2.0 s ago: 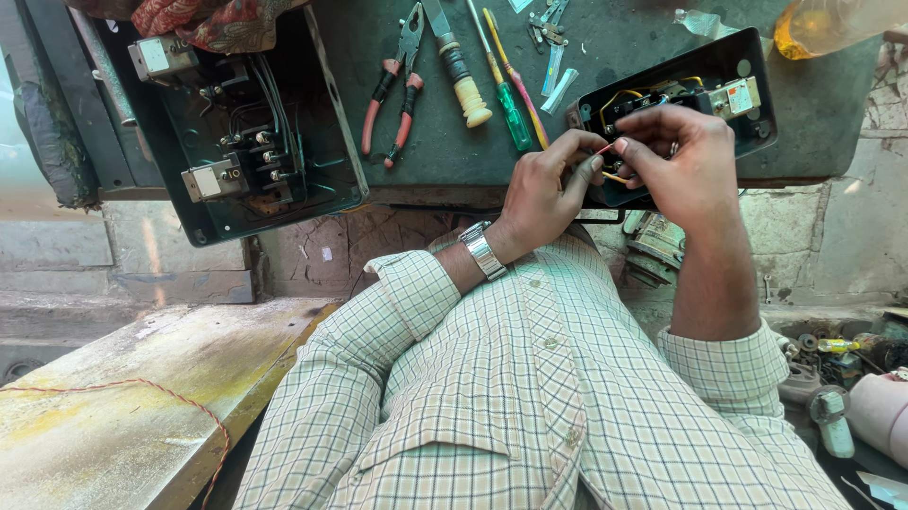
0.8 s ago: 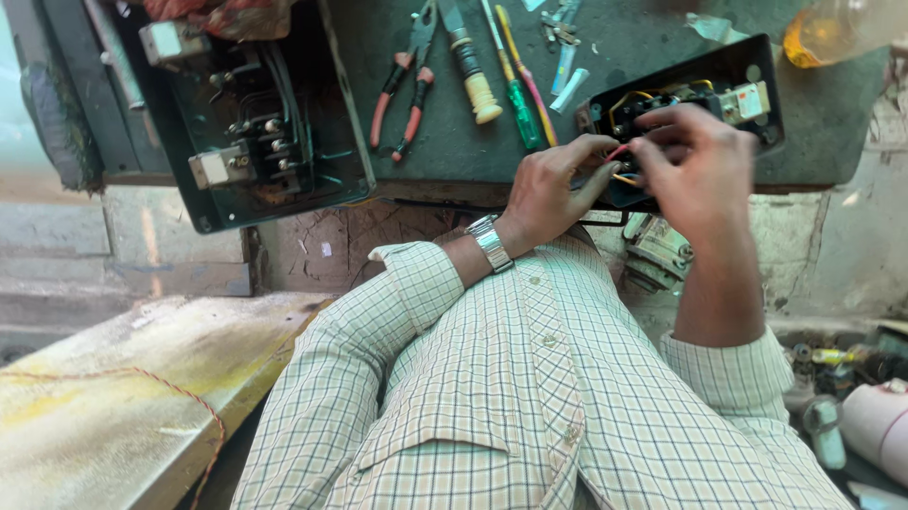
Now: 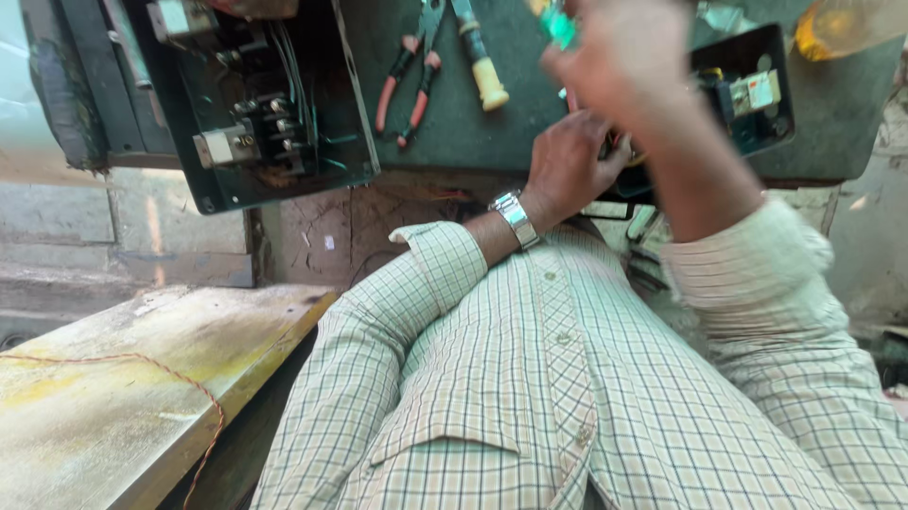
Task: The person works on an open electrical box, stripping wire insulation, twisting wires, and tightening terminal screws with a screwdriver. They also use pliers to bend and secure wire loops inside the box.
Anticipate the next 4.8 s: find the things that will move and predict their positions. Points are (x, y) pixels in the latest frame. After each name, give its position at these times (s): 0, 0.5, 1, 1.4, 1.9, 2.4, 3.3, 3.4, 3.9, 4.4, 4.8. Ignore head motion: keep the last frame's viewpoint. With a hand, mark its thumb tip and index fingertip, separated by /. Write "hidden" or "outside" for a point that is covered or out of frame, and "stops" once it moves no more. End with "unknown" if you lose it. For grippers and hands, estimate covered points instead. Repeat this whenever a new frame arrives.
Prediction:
green-handled screwdriver: (553, 23) (650, 41) (826, 73) (819, 82) (786, 96) (713, 101) (705, 110) (704, 110) (650, 135) (702, 106) (711, 99)
left hand: (624, 147)/(616, 129) (607, 126)/(597, 123) (595, 137)/(599, 129) (609, 136)/(608, 127) (597, 138)/(593, 143) stops
right hand: (558, 58)/(586, 18) (878, 8)/(871, 7) (872, 84)/outside (865, 91)/(900, 38) (828, 96)/(856, 43) (739, 103)/(752, 47) (740, 103)/(740, 56) (731, 104)/(736, 53) (679, 145)/(671, 127) (676, 118)/(726, 65) (694, 106)/(745, 50)

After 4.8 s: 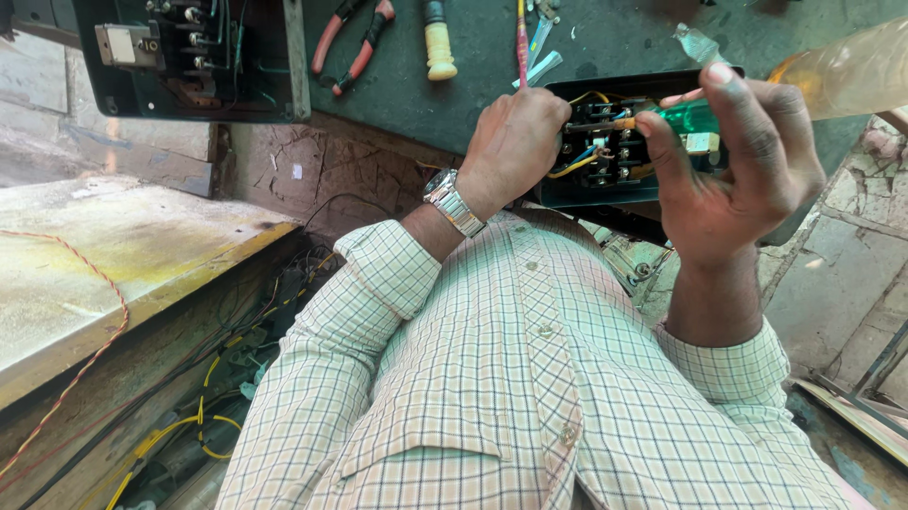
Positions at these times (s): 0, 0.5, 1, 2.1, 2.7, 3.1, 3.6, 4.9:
green-handled screwdriver: (661, 120) (658, 129) hidden (661, 135) (823, 120) (848, 281) hidden hidden
red and black pliers: (357, 25) (357, 25) (357, 25) outside (418, 8) (737, 233) outside hidden
left hand: (548, 128)/(551, 132) (551, 132)/(554, 134) (572, 143)/(564, 136) (396, 58)/outside (372, 73)/(377, 14) (654, 185)/(715, 158) (593, 130)/(591, 119) (506, 193)/(499, 178)
right hand: (646, 125)/(711, 73) (639, 128)/(692, 90) (674, 130)/(619, 158) (668, 146)/(701, 115) (876, 139)/outside (812, 274)/(802, 232) outside unknown

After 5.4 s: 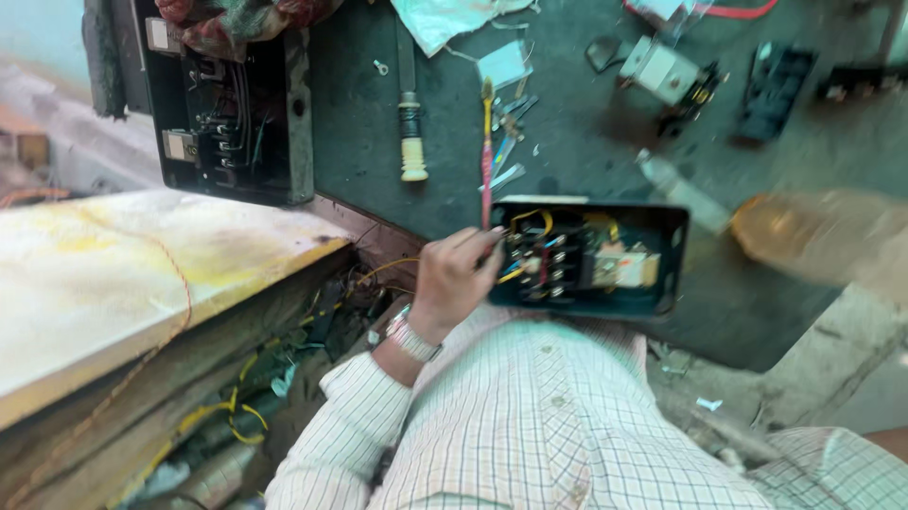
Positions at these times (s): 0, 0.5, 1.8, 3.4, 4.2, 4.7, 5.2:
red and yellow pliers: hidden hidden outside hidden (660, 384) (549, 385) (543, 367)
short red wire: hidden hidden (478, 256) (474, 274) (468, 278) (469, 317) (469, 319)
left hand: (501, 245)/(501, 232) (474, 261)/(467, 254) (480, 269)/(481, 257) (471, 278)/(473, 271) (476, 295)/(475, 288) (466, 337)/(470, 324) (468, 336)/(470, 324)

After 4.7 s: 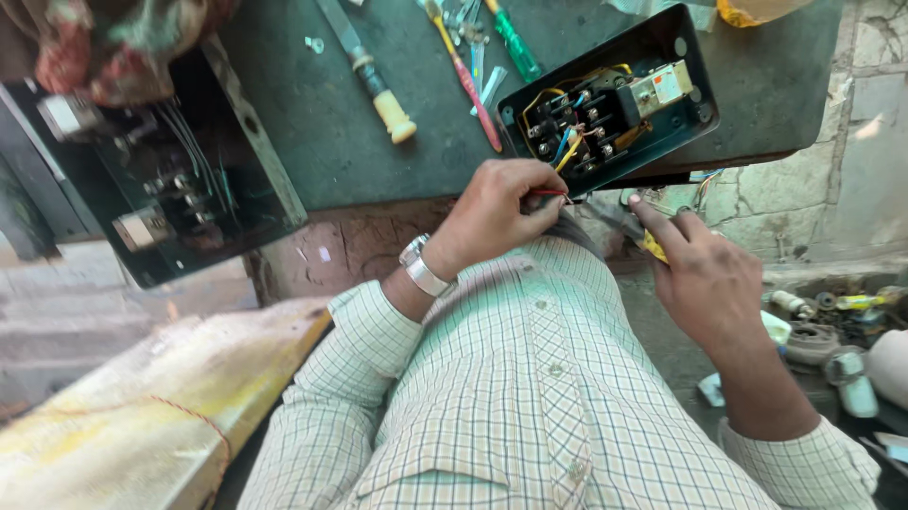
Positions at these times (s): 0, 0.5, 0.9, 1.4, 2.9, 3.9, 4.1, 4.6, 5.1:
red and yellow pliers: (647, 242) (637, 224) (634, 225) (628, 248) (672, 199) (635, 240) (641, 257) (663, 201) (653, 195)
short red wire: (549, 191) (550, 196) (551, 195) (547, 206) (562, 186) (562, 202) (562, 209) (566, 194) (563, 194)
left hand: (556, 205)/(556, 191) (556, 205)/(555, 193) (555, 205)/(557, 195) (554, 214)/(556, 203) (556, 184)/(554, 182) (559, 208)/(556, 201) (558, 216)/(558, 207) (560, 193)/(558, 189) (559, 193)/(558, 193)
right hand: (650, 252)/(632, 199) (633, 245)/(631, 187) (634, 240)/(632, 188) (610, 266)/(624, 267) (694, 205)/(677, 158) (625, 250)/(646, 256) (624, 264)/(637, 274) (687, 195)/(677, 159) (685, 203)/(671, 160)

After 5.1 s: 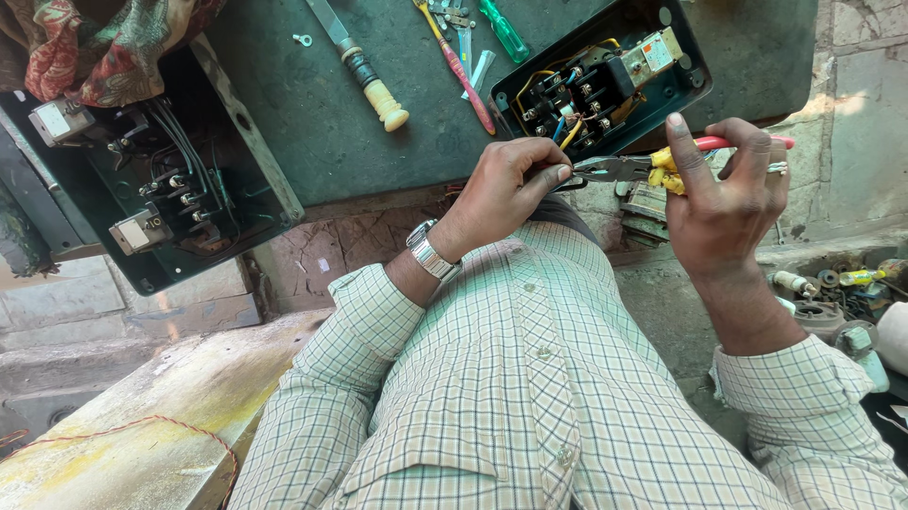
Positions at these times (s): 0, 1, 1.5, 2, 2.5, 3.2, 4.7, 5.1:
red and yellow pliers: (661, 169) (683, 173) (666, 169) (647, 226) (672, 174) (641, 166) (655, 190) (643, 222)
short red wire: (570, 170) (574, 168) (574, 168) (572, 182) (567, 143) (563, 145) (575, 158) (585, 168)
left hand: (566, 169)/(565, 170) (570, 168)/(568, 167) (570, 166)/(567, 167) (572, 178)/(568, 173) (565, 148)/(568, 149) (560, 155)/(565, 154) (568, 163)/(575, 164) (574, 171)/(584, 164)
right hand: (694, 175)/(678, 130) (695, 168)/(683, 133) (700, 160)/(668, 128) (634, 232)/(648, 242) (682, 177)/(689, 139) (649, 171)/(654, 135) (663, 203)/(679, 157) (626, 231)/(645, 240)

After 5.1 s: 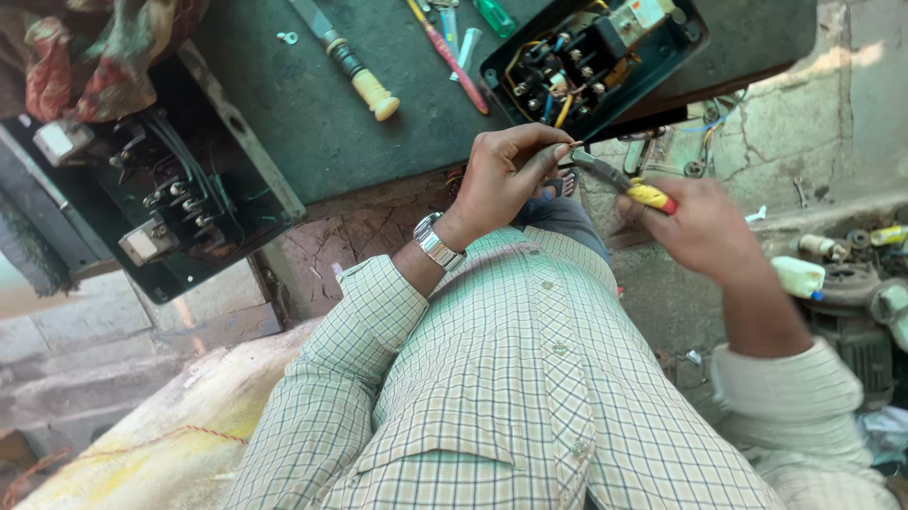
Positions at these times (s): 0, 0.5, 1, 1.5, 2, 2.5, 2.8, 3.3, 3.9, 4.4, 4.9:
red and yellow pliers: (641, 194) (661, 172) (648, 156) (634, 201) (672, 156) (645, 156) (646, 167) (679, 149) (668, 142) stops
right hand: (624, 205)/(645, 212) (667, 196)/(671, 131) (671, 168)/(677, 122) (628, 210)/(645, 224) (690, 165)/(689, 120) (668, 170)/(666, 124) (640, 166)/(660, 156) (675, 171)/(680, 125) (697, 145)/(688, 108) (698, 142)/(689, 105) (680, 155)/(689, 122)

